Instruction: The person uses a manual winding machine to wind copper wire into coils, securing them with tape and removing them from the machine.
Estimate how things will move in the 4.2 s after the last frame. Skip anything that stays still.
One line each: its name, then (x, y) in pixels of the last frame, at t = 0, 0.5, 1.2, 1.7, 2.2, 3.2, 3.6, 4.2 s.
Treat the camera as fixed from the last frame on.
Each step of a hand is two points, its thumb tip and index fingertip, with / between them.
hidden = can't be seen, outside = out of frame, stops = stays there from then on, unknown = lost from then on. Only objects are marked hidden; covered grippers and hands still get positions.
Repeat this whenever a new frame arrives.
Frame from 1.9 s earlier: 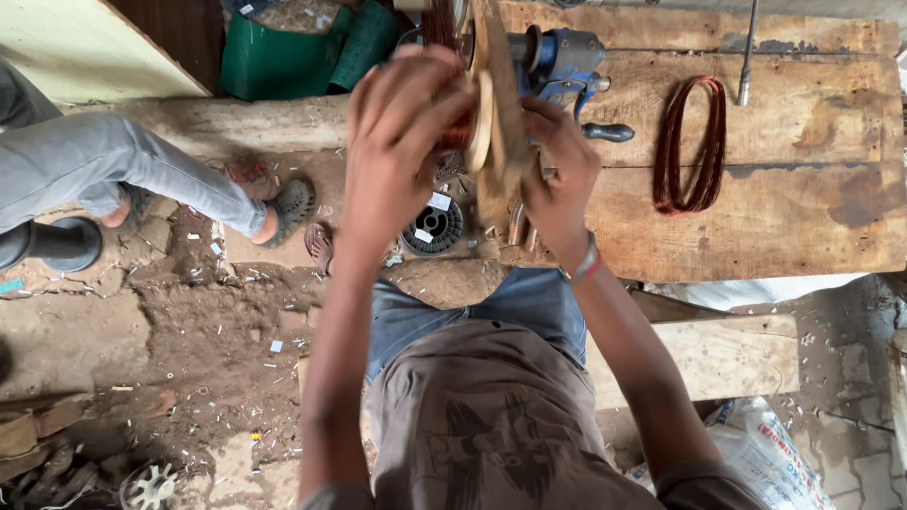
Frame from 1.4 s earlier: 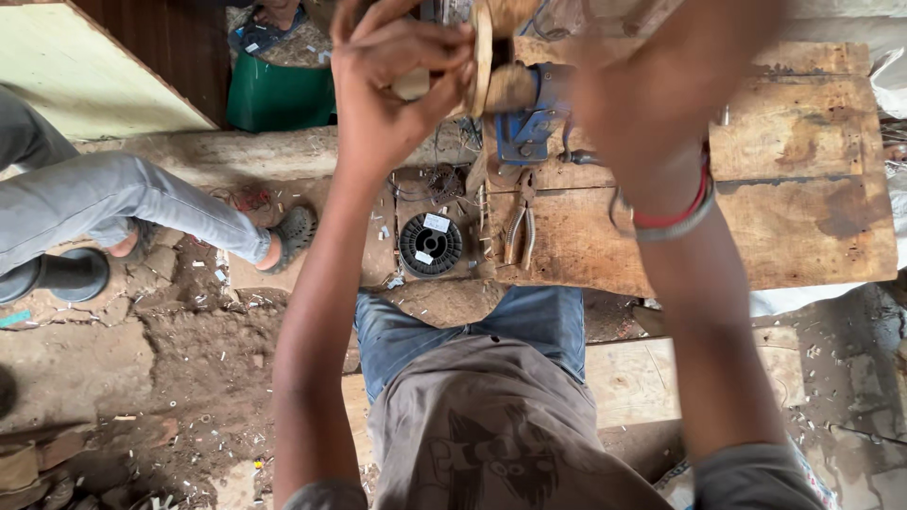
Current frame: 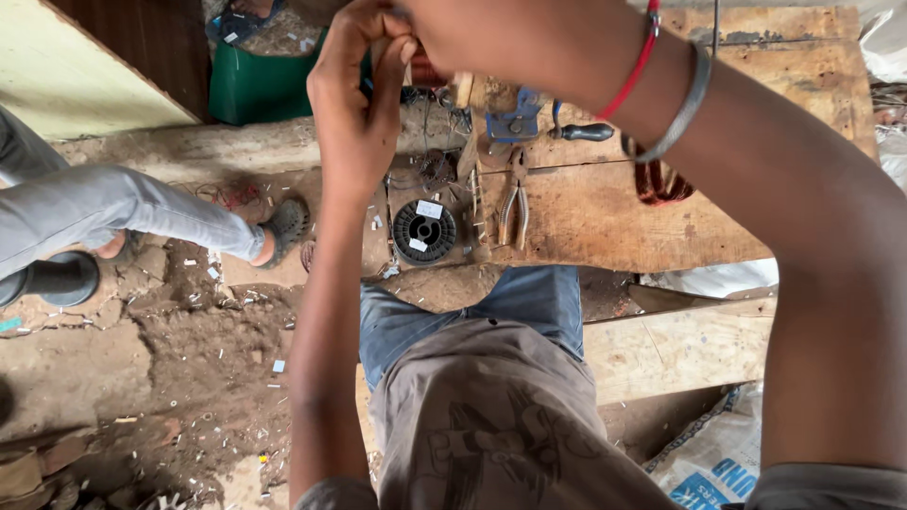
copper wire coil: (427, 68) (427, 73) (433, 70) (427, 64) (430, 69) (401, 34) (383, 40) (450, 246)
wooden winding arm with spools: (468, 85) (464, 75) (468, 62) (467, 61) (472, 58) (463, 16) (464, 35) (456, 77)
left hand: (393, 47)/(390, 28) (402, 77)/(395, 74) (352, 205)/(356, 176) (428, 118)/(433, 132) (382, 20)/(402, 54) outside outside (426, 187)/(434, 209)
right hand: (413, 45)/(436, 38) (506, 206)/(521, 187) (532, 270)/(530, 265) (521, 124)/(513, 127) (437, 198)/(450, 150) (420, 118)/(389, 118) (388, 116)/(377, 108) (454, 220)/(447, 229)

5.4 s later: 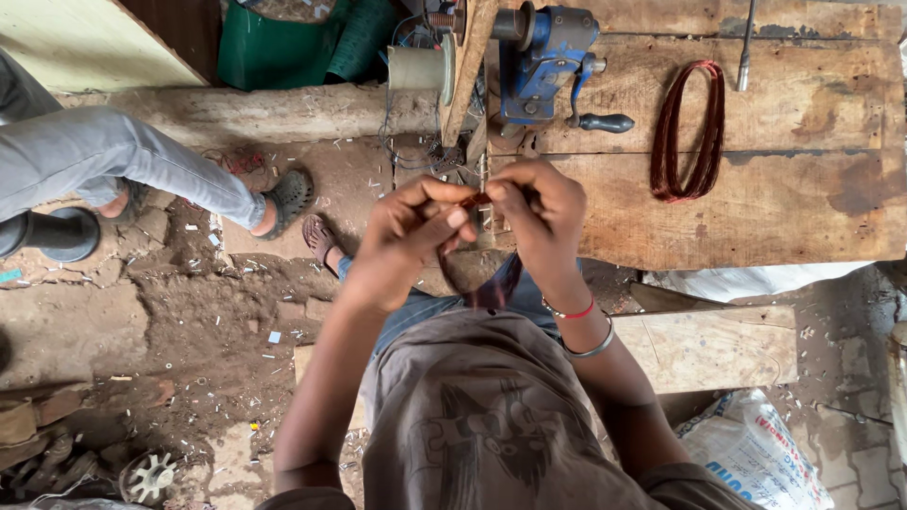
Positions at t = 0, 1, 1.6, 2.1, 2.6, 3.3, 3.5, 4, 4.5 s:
copper wire coil: (479, 255) (476, 242) (451, 215) (793, 92) (698, 96) stops
wooden winding arm with spools: (468, 50) (468, 50) (468, 50) (468, 50) (468, 50) (478, 40) (480, 24) outside (474, 29)
blue winder crank with black handle: (607, 123) (607, 123) (607, 123) (607, 123) (609, 120) (638, 137) (661, 119) outside (613, 47)
left hand: (462, 215)/(471, 202) (450, 240)/(464, 230) (406, 192)/(387, 181) (437, 187)/(433, 147) (462, 34)/outside (431, 227)/(444, 245) stops
right hand: (495, 185)/(496, 193) (486, 208)/(482, 227) (499, 248)/(501, 245) (761, 218)/(765, 206) (582, 106)/(578, 118) (586, 94)/(592, 120) (600, 87)/(613, 118) outside (591, 39)/(601, 17)

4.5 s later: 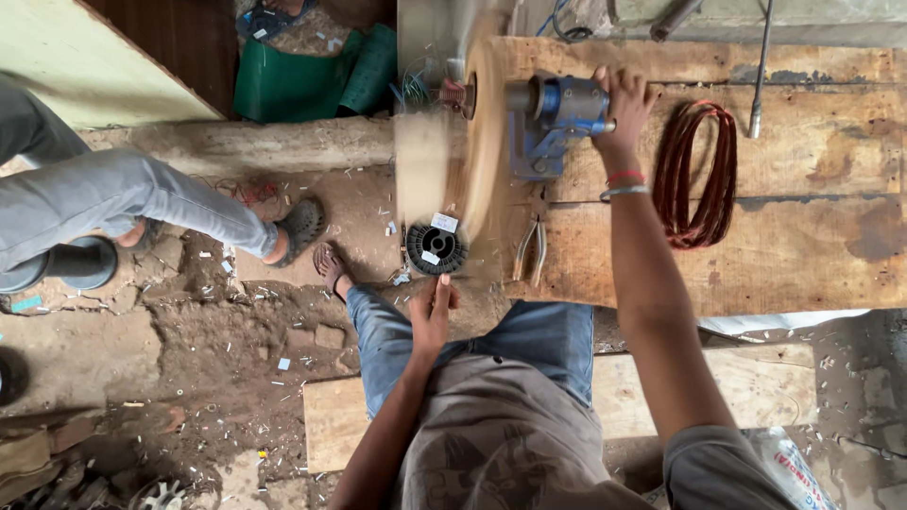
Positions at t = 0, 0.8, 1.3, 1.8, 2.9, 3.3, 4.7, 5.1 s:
copper wire coil: hidden hidden (448, 94) (449, 104) (447, 109) (449, 94) (465, 87) (450, 99)
blue winder crank with black handle: (621, 96) (710, 91) (618, 119) (680, 188) (681, 184) (658, 31) (602, 151) (689, 153)
right hand: (599, 89)/(608, 68) (679, 80)/(676, 94) (611, 112)/(601, 81) (639, 169)/(649, 175) (665, 175)/(653, 167) (641, 44)/(637, 24) (587, 160)/(594, 153) (689, 138)/(673, 135)

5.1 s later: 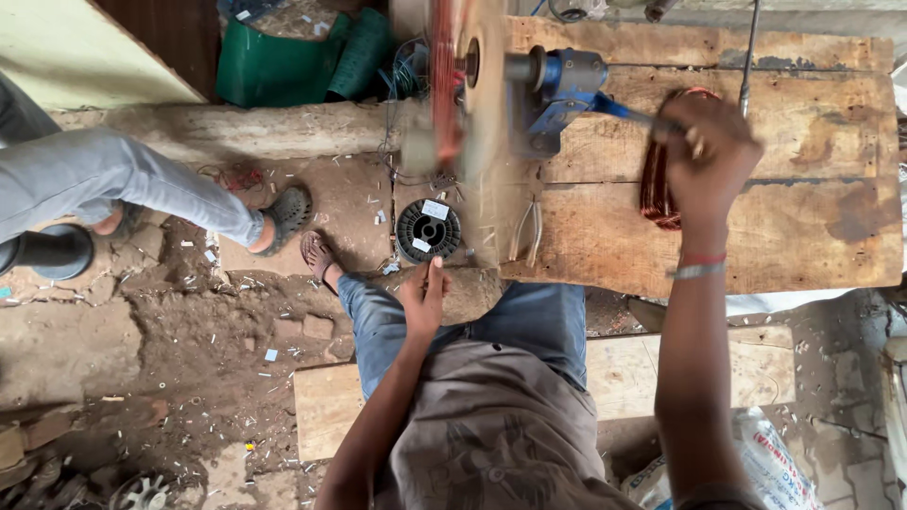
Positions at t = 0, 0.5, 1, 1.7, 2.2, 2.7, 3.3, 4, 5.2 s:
copper wire coil: (445, 78) (466, 71) (446, 91) (455, 82) (448, 72) (464, 62) (451, 79) (449, 90) (460, 54)
blue winder crank with black handle: (683, 132) (625, 86) (677, 159) (599, 137) (713, 65) (601, 118) (710, 27) (647, 180) (706, 138)
right hand: (682, 119)/(667, 116) (597, 72)/(601, 63) (666, 146)/(662, 143) (593, 147)/(595, 138) (705, 58)/(696, 39) (587, 123)/(596, 110) (695, 38)/(696, 19) (641, 170)/(628, 167) (699, 117)/(677, 122)

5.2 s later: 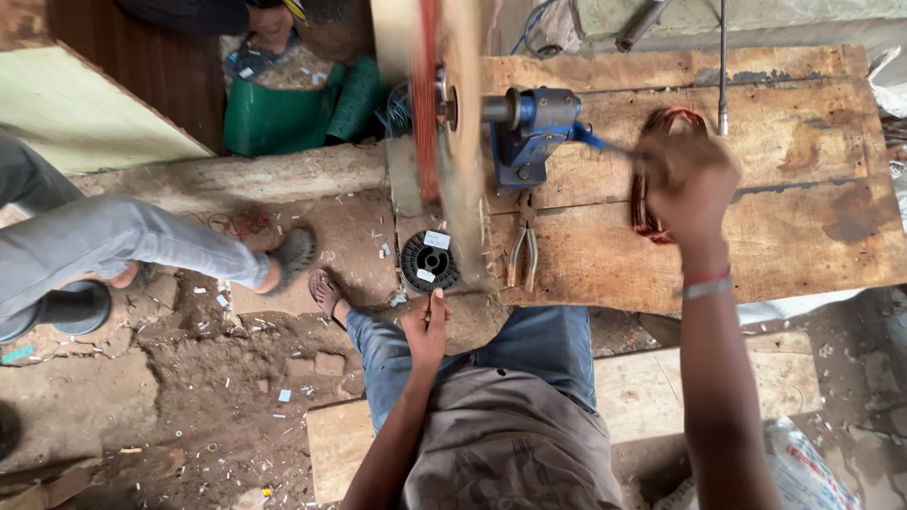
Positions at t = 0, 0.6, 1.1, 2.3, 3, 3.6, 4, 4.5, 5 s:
copper wire coil: (427, 106) (440, 136) (426, 115) (435, 131) (441, 131) (444, 111) hidden hidden hidden
wooden winding arm with spools: (463, 109) (465, 112) (466, 107) (464, 110) (474, 124) (482, 108) (481, 118) (470, 138) (460, 157)
blue winder crank with black handle: (666, 164) (578, 147) (676, 123) (641, 46) (584, 175) (596, 181) stops
left hand: (439, 291)/(445, 313) (430, 288)/(437, 310) (435, 290)/(441, 313) (433, 273)/(447, 303) (442, 248)/(442, 273) (450, 143)/(453, 69) (454, 119)/(454, 104) (398, 96)/(398, 73) (382, 116)/(387, 71)
right hand: (657, 145)/(637, 152) (563, 152)/(575, 141) (654, 114)/(648, 103) (631, 45)/(623, 30) (576, 183)/(569, 171) (524, 101)/(517, 96) unknown

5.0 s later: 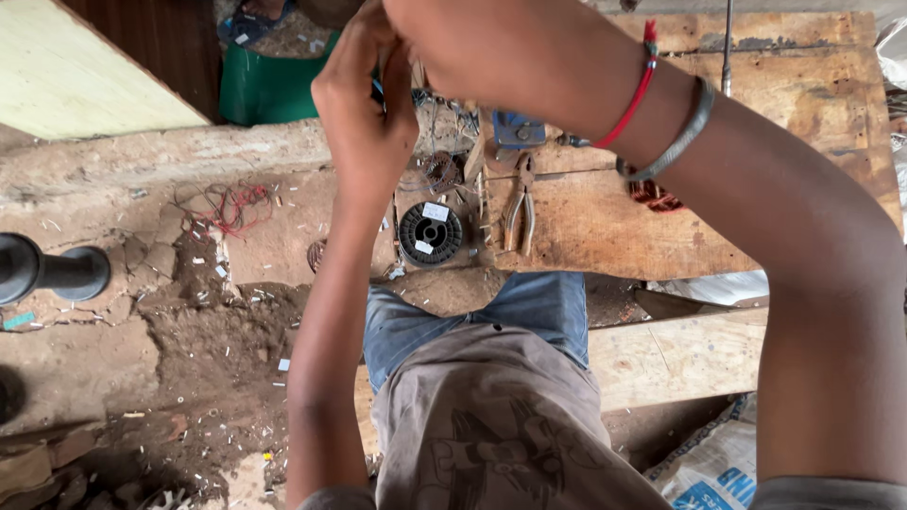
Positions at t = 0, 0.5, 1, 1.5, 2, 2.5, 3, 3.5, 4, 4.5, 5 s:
copper wire coil: hidden hidden (433, 68) (435, 79) (435, 79) (454, 80) (460, 48) (441, 20) (408, 47) (375, 54) (469, 279)
wooden winding arm with spools: (461, 106) (465, 89) (471, 70) (445, 72) (445, 72) (487, 86) (491, 52) (475, 31) (470, 35) (462, 65) (462, 65)
left hand: (385, 61)/(390, 11) (394, 60)/(398, 33) (395, 72)/(398, 60) (521, 146)/(523, 135) (522, 244)/(520, 222) (438, 128)/(442, 131) (474, 13)/(453, 21) outside outside outside (437, 238)/(445, 273)
right hand: (435, 56)/(437, 46) (430, 49)/(437, 47) (528, 166)/(543, 154) (627, 310)/(605, 343) (581, 172)/(584, 163) (525, 101)/(528, 104) (447, 175)/(443, 186) (419, 136)/(402, 143) (426, 132)/(409, 136) (393, 139)/(383, 136) (466, 273)/(462, 276)

